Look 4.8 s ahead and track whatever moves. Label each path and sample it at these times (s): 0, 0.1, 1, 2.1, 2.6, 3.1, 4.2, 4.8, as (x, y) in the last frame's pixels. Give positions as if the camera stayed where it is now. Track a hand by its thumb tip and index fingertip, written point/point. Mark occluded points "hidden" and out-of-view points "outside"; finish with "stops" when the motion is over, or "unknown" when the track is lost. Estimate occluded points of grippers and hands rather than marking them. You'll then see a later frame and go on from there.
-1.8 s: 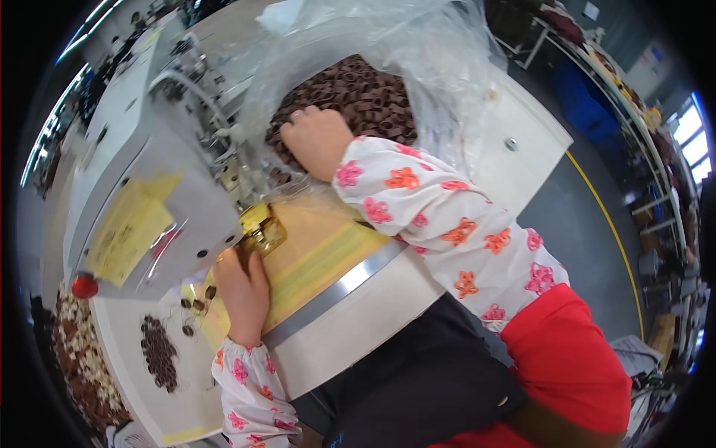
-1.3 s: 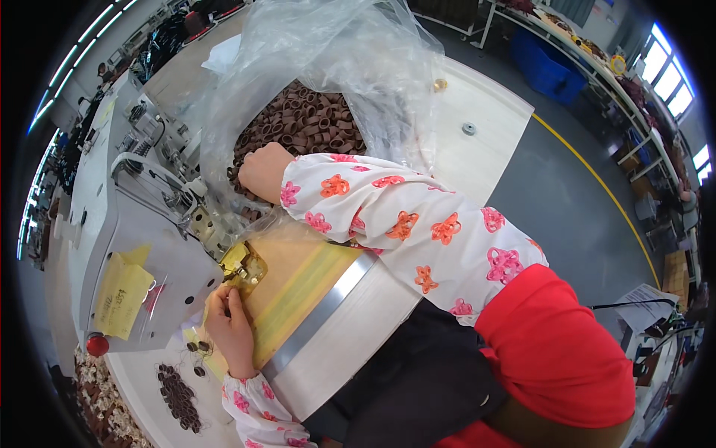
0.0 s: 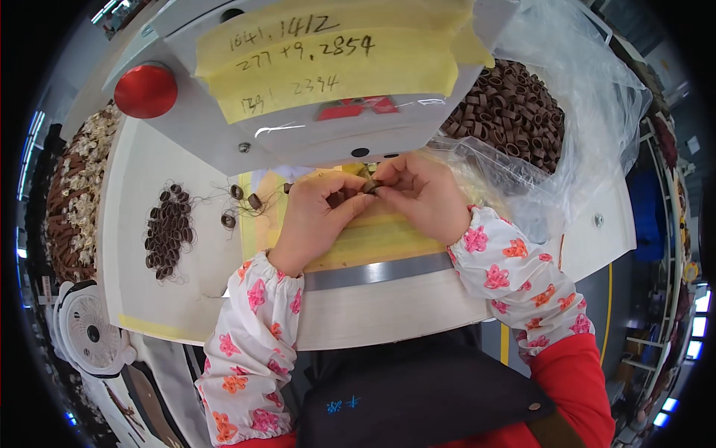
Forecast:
brown leather loop: (370, 186) (371, 185) hidden (368, 166) (370, 167) (370, 163) (362, 166) (366, 177)
left hand: (368, 200)/(364, 188) (367, 199)/(363, 185) (345, 205)/(347, 201) (364, 173)/(350, 174) (366, 170)/(348, 173) (362, 167)/(348, 174) (346, 183)/(349, 178) (368, 195)/(363, 195)
right hand: (382, 192)/(382, 179) (380, 194)/(381, 178) (358, 217)/(357, 203) (385, 169)/(389, 164) (384, 164)/(388, 161) (383, 163)/(391, 159) (369, 170)/(383, 165) (374, 245)/(374, 231)

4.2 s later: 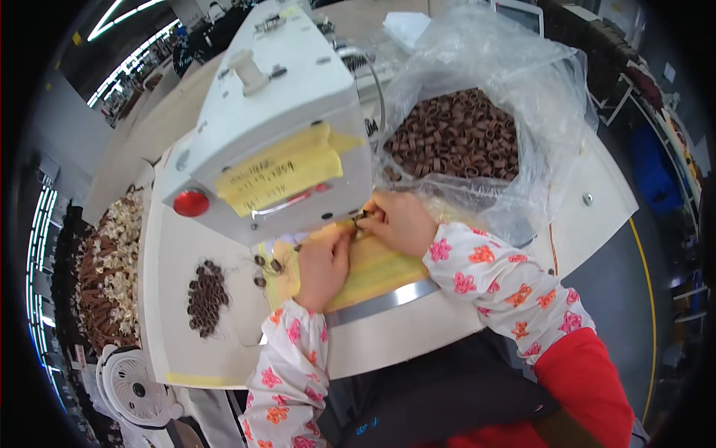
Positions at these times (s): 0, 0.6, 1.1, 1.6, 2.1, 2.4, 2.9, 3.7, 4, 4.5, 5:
brown leather loop: (358, 220) (363, 228) (367, 235) (366, 221) (368, 223) (367, 222) (367, 222) (362, 216) (332, 242) (316, 246) (299, 250)
brown leather loop: hidden hidden hidden hidden hidden hidden hidden hidden hidden (458, 161) (374, 228)
left hand: (348, 236)/(350, 231) (367, 242)/(365, 243) (366, 246)/(364, 235) (364, 227)/(357, 227) (362, 223)/(350, 230) (361, 220)/(352, 220) (361, 221)/(350, 222) (355, 220)/(349, 222) (329, 248)/(320, 258) (339, 240)/(331, 225) (351, 225)/(347, 227)
right hand: (365, 222)/(375, 215) (378, 282)/(376, 270) (375, 238)/(382, 231) (374, 223)/(375, 215) (376, 216)/(379, 213) (377, 215)/(378, 211) (379, 214)/(381, 210) (371, 215)/(376, 210) (395, 193)/(399, 185) (465, 161)/(451, 154) (378, 234)/(377, 225)

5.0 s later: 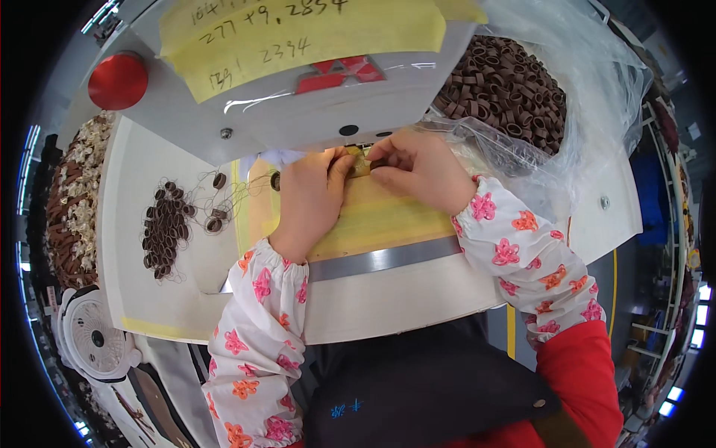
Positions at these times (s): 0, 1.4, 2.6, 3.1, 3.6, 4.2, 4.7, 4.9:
brown leather loop: (375, 165) (367, 165) (366, 153) (363, 152) (366, 148) (367, 157) (367, 165) (367, 168)
left hand: (347, 156)/(339, 158) (364, 171)/(356, 165) (360, 156)/(346, 152) (359, 157)/(343, 159) (358, 152)/(344, 159) (360, 198)/(367, 186) (363, 175)/(363, 169) (361, 178)/(359, 168)
right hand: (379, 172)/(380, 161) (380, 170)/(381, 160) (380, 149)/(387, 143) (377, 149)/(389, 140) (382, 146)/(390, 143) (369, 170)/(378, 164) (383, 180)/(385, 173) (371, 166)/(379, 163)

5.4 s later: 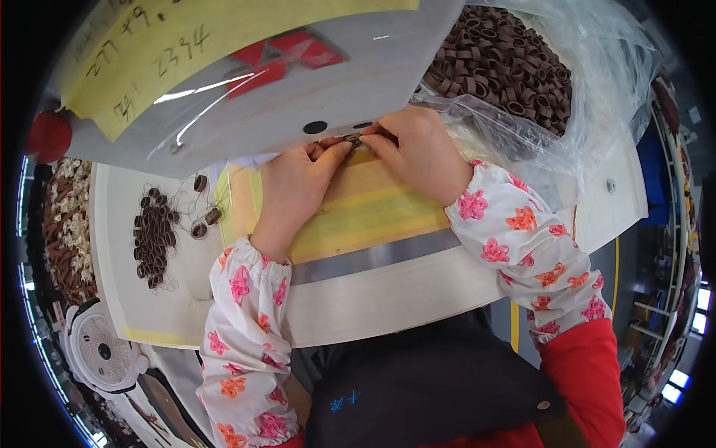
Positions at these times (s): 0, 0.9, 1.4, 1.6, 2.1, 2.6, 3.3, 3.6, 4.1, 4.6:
red and black thread snips: hidden hidden hidden hidden hidden (526, 214) (555, 201) (570, 195) (590, 185) (590, 185)
brown leather loop: hidden hidden hidden hidden hidden (246, 200) (217, 202) (204, 204) stops
brown leather loop: (355, 140) (362, 139) (356, 135) (350, 138) (344, 146) (275, 201) (266, 187) stops
left hand: (344, 147)/(330, 152) (349, 142)/(340, 153) (346, 142)/(331, 147) (340, 143)/(327, 149) (338, 158)/(320, 169) (234, 204)/(234, 201) (243, 195)/(236, 165) (333, 161)/(318, 143) (341, 161)/(334, 156) (340, 163)/(339, 161)
right hand: (372, 136)/(374, 132) (379, 133)/(382, 128) (371, 130)/(383, 127) (365, 133)/(377, 128) (403, 179)/(410, 160) (557, 232)/(558, 221) (528, 125)/(528, 111) (491, 76)/(488, 61) (450, 83)/(450, 75) (461, 89)/(463, 76)

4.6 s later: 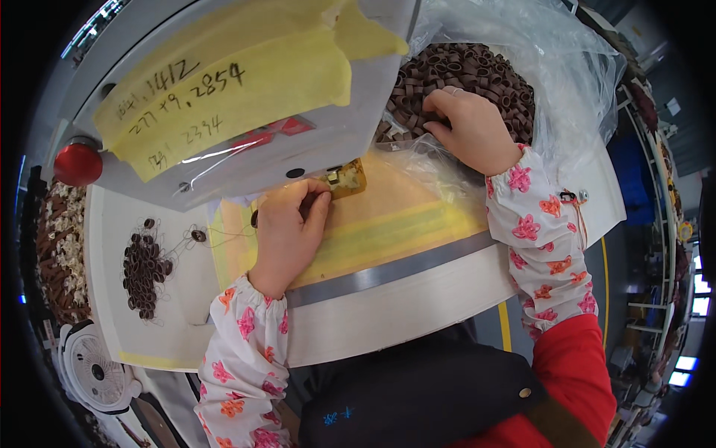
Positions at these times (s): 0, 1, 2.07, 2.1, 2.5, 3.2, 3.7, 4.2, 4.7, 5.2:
brown leather loop: (431, 119) (351, 190) (344, 206) (346, 207) (332, 206) (336, 176) (337, 175) (337, 176) (334, 174) (335, 168)
left hand: (326, 196)/(324, 195) (345, 200)/(342, 196) (337, 198)/(334, 201) (337, 202)/(333, 203) (346, 215)/(338, 208) (333, 190)/(322, 183) (326, 180)/(322, 178) (326, 178)/(319, 182) (323, 176)/(314, 184) (327, 174)/(310, 181)
right hand: (435, 121)/(436, 108) (354, 200)/(342, 179) (349, 211)/(345, 201) (349, 213)/(344, 203) (357, 224)/(345, 211) (346, 181)/(349, 169) (351, 170)/(353, 167) (351, 168)/(356, 163) stops

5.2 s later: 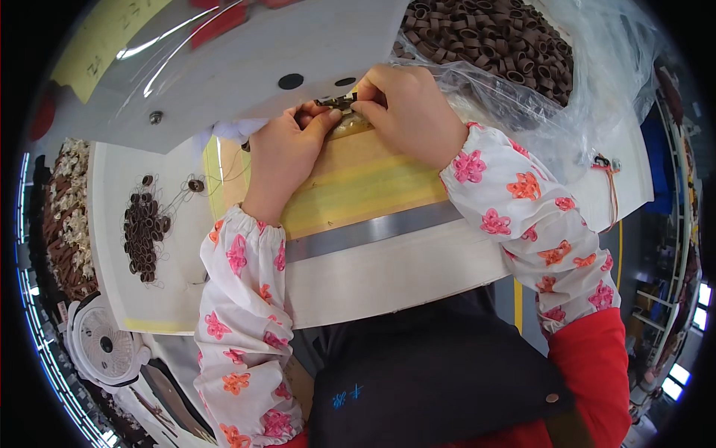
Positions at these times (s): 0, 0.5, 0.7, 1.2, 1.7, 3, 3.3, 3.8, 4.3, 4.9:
brown leather loop: (345, 106) (357, 161) (362, 187) (335, 128) (344, 112) (340, 108) (341, 110) (320, 137) (198, 215) (198, 215)
brown leather loop: hidden hidden hidden hidden hidden hidden hidden hidden (507, 16) (386, 109)
left hand: (335, 112)/(316, 121) (347, 170)/(356, 157) (348, 139)/(350, 130) (335, 138)/(334, 126) (339, 120)/(324, 130) (330, 114)/(323, 120) (332, 118)/(319, 124) (307, 149)/(290, 167) (287, 150)/(279, 125) (332, 127)/(322, 128)
right hand: (363, 104)/(370, 95) (351, 134)/(358, 126) (362, 195)/(363, 179) (346, 128)/(353, 125) (362, 108)/(364, 105) (362, 106)/(367, 100) (358, 108)/(366, 102) (387, 97)/(396, 86) (509, 20)/(509, 11) (402, 106)/(385, 86)

